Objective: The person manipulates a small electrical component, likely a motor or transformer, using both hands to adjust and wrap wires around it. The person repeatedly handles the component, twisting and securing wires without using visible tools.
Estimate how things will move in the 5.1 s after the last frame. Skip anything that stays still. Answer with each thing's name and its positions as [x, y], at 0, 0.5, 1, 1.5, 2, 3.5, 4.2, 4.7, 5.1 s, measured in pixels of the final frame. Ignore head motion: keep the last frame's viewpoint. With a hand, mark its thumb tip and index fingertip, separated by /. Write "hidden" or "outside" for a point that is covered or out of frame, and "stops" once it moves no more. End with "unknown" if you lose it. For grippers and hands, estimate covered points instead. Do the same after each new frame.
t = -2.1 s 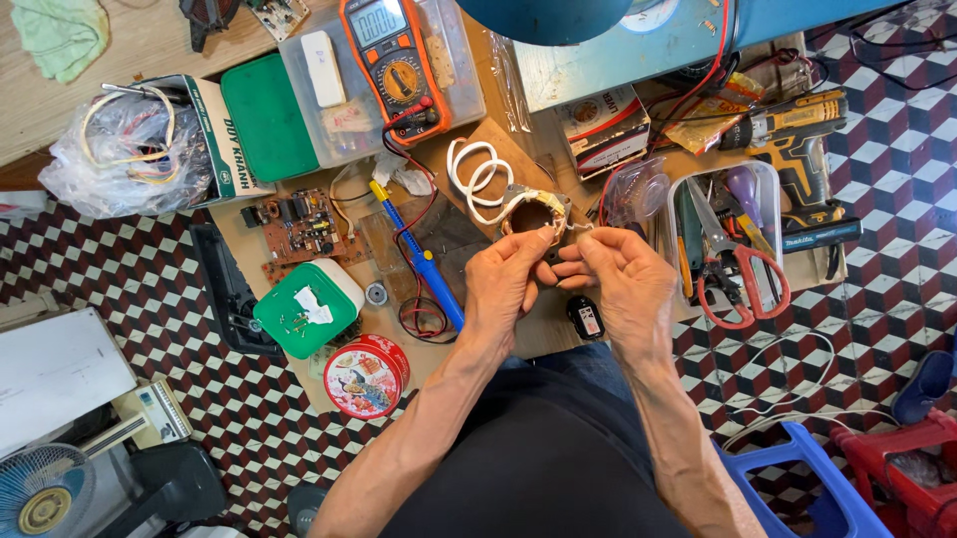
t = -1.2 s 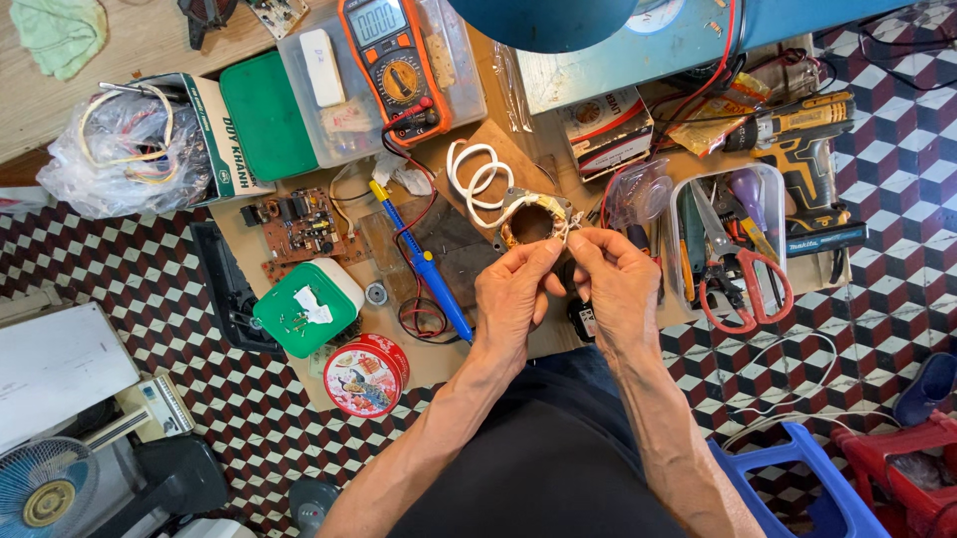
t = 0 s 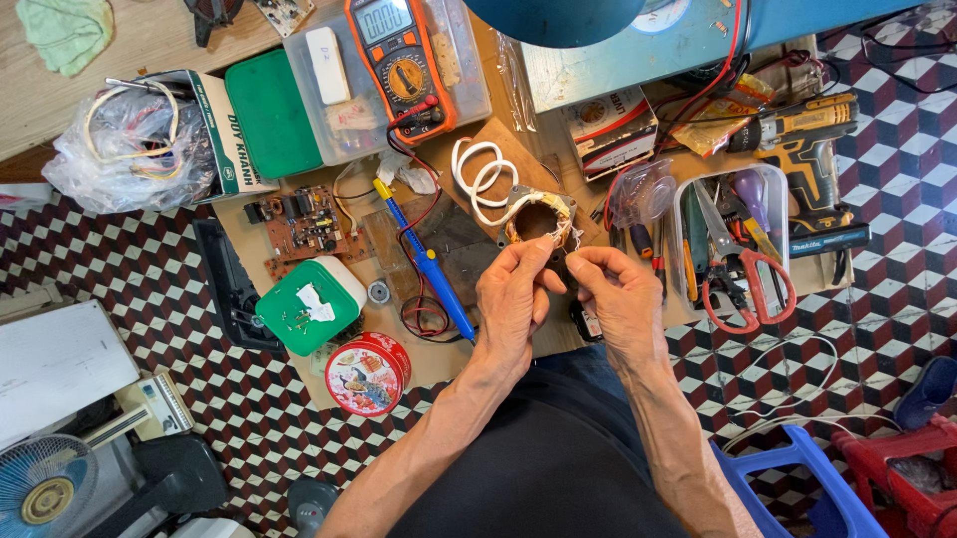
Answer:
copper-wound motor stator with white lead: [537, 223] [535, 223] [536, 224] [536, 223] [536, 224] [550, 220] [552, 220] stops
thin white binding string: [576, 238] [572, 233] [574, 237] [573, 235] [570, 236] [575, 210] [580, 210] [583, 217] [586, 217]
left hand: [542, 243]/[551, 251] [545, 249]/[554, 256] [547, 250]/[556, 257] [546, 248]/[555, 256] [553, 252]/[562, 259] [550, 210]/[558, 192] [567, 205]/[567, 198] [575, 211]/[572, 200] [567, 208]/[563, 195]
right hand: [574, 259]/[570, 255] [574, 236]/[570, 235] [579, 253]/[577, 252] [579, 250]/[577, 250] [580, 239]/[576, 238] [594, 221]/[598, 208] [599, 222]/[603, 210] [597, 218]/[606, 207] [602, 217]/[609, 204]

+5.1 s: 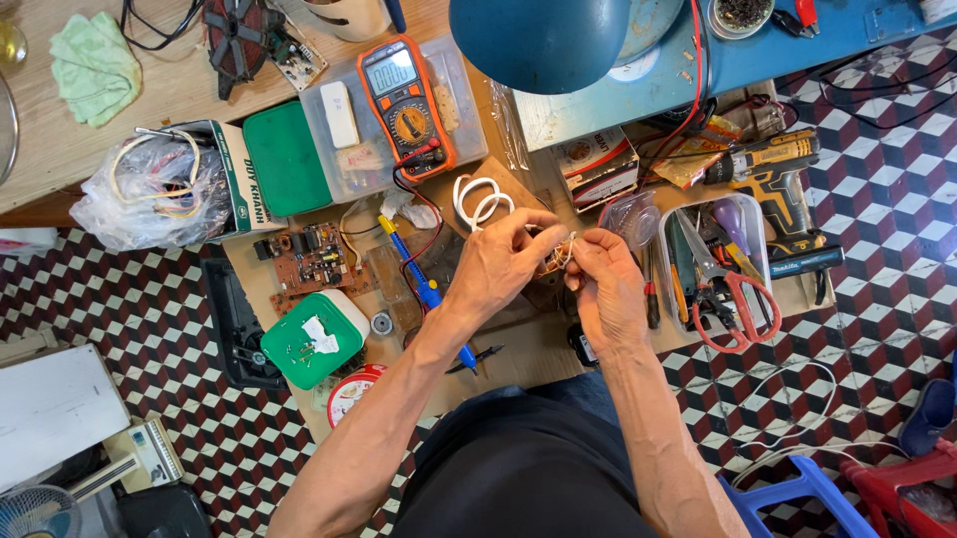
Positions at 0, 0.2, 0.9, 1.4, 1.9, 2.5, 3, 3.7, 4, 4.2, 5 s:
thin white binding string: [570, 247] [572, 248] [649, 255] [684, 237] [610, 245] [579, 239] [574, 240] [580, 242] [585, 241] [576, 236] [579, 228]
left hand: [552, 237]/[548, 226] [571, 232]/[569, 227] [553, 285]/[538, 253] [572, 278]/[566, 260] [578, 263]/[570, 248] [576, 261]/[566, 244] [577, 255]/[562, 249] stops
right hand: [584, 247]/[590, 236] [586, 244]/[591, 232] [790, 226]/[758, 223] [881, 201]/[844, 193] [654, 248]/[656, 214] [593, 233]/[593, 237] [586, 236]/[583, 236] [595, 245]/[595, 248] [609, 207]/[610, 228] [597, 230]/[588, 222] [584, 231]/[589, 234]

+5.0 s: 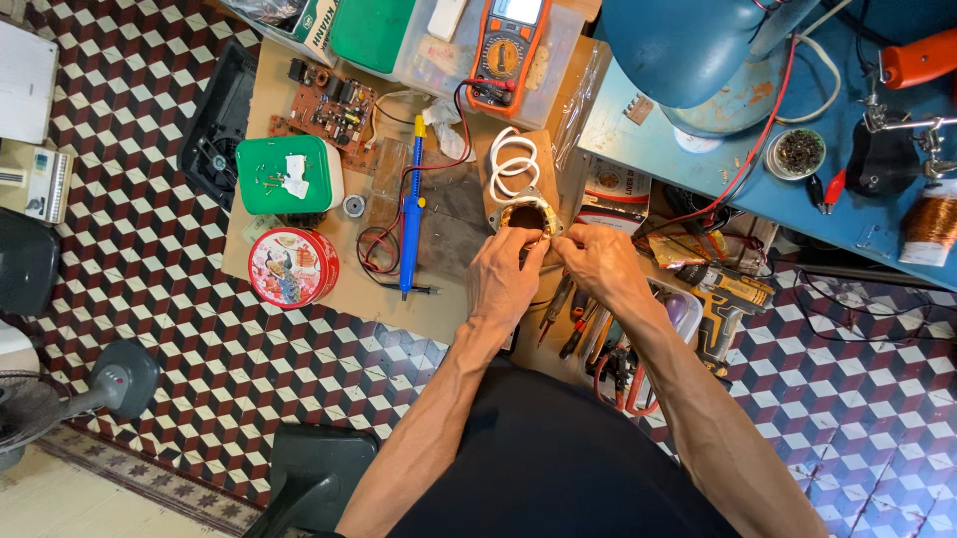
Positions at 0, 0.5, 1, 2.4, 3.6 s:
copper-wound motor stator with white lead: [526, 221] [529, 218] [531, 220] [539, 238] [521, 221]
thin white binding string: [555, 235] [555, 240] [570, 247] [582, 308] [583, 267]
left hand: [542, 245]/[536, 237] [544, 245]/[537, 236] [541, 242]/[533, 233] [556, 328]/[555, 316] [501, 251]/[537, 198]
right hand: [557, 238]/[559, 246] [559, 238]/[565, 256] [606, 251]/[592, 249] [632, 300]/[635, 294] [603, 309]/[595, 302]

